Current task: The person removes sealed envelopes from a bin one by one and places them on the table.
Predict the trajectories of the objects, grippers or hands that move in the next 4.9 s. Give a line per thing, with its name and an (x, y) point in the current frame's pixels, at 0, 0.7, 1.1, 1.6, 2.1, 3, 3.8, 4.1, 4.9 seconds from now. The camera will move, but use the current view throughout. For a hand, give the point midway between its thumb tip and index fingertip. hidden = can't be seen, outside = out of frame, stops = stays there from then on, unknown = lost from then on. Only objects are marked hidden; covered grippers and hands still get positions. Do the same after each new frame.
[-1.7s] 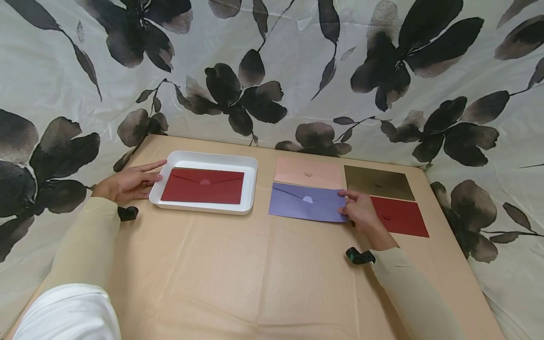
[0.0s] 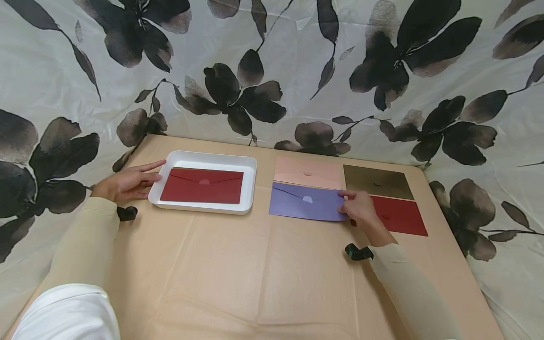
right hand: (339, 201) (339, 201) (339, 201) (338, 202) (324, 192) (289, 185) (249, 183) (236, 179) (233, 170)

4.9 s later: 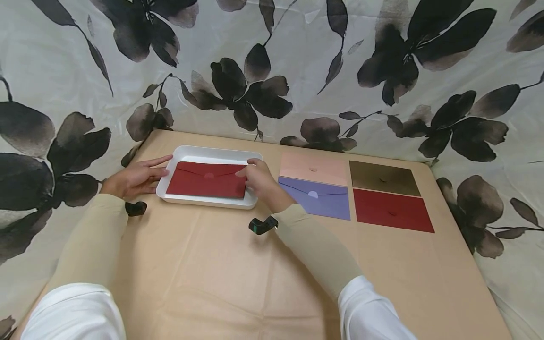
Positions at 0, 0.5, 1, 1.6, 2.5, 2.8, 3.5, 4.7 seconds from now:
red envelope: (207, 180) (207, 177) (209, 177) (219, 175) (238, 176) (246, 179) (264, 184) (298, 198)
right hand: (239, 166) (237, 167) (236, 169) (247, 166) (271, 166) (279, 169) (298, 175) (334, 187)

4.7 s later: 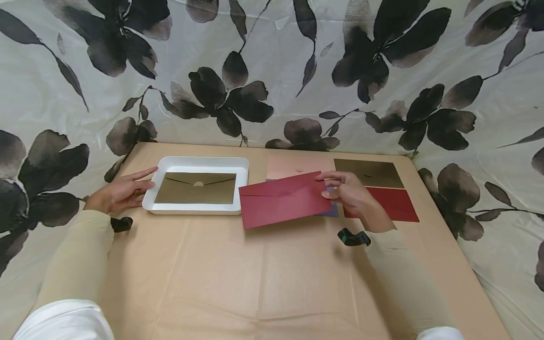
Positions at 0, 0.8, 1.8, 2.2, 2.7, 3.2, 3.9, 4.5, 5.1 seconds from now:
red envelope: (285, 199) (302, 203) (323, 203) (334, 203) (346, 204) (357, 206) (369, 212) (377, 217) (380, 221)
right hand: (318, 186) (335, 191) (356, 192) (366, 193) (379, 195) (392, 198) (404, 205) (412, 211) (415, 215)

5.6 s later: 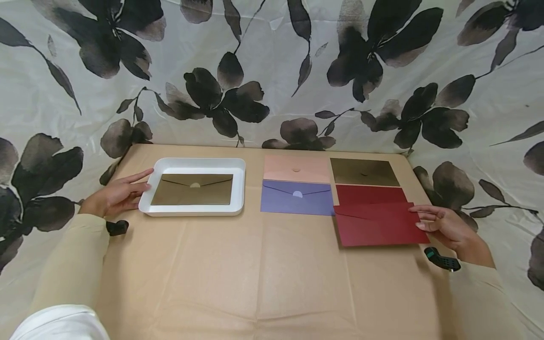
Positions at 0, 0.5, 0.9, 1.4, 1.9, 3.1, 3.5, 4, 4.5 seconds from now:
red envelope: (381, 225) (383, 229) (385, 230) (388, 233) stops
right hand: (413, 218) (416, 222) (418, 225) (420, 228) (421, 230) (417, 233) stops

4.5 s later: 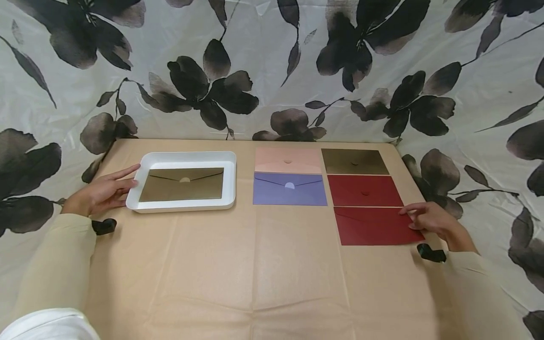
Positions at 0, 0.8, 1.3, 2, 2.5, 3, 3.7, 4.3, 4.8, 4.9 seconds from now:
right hand: (405, 221) (399, 216) (374, 204) (337, 195) (312, 191) (285, 187) (256, 186) (234, 185) (216, 179) (210, 177)

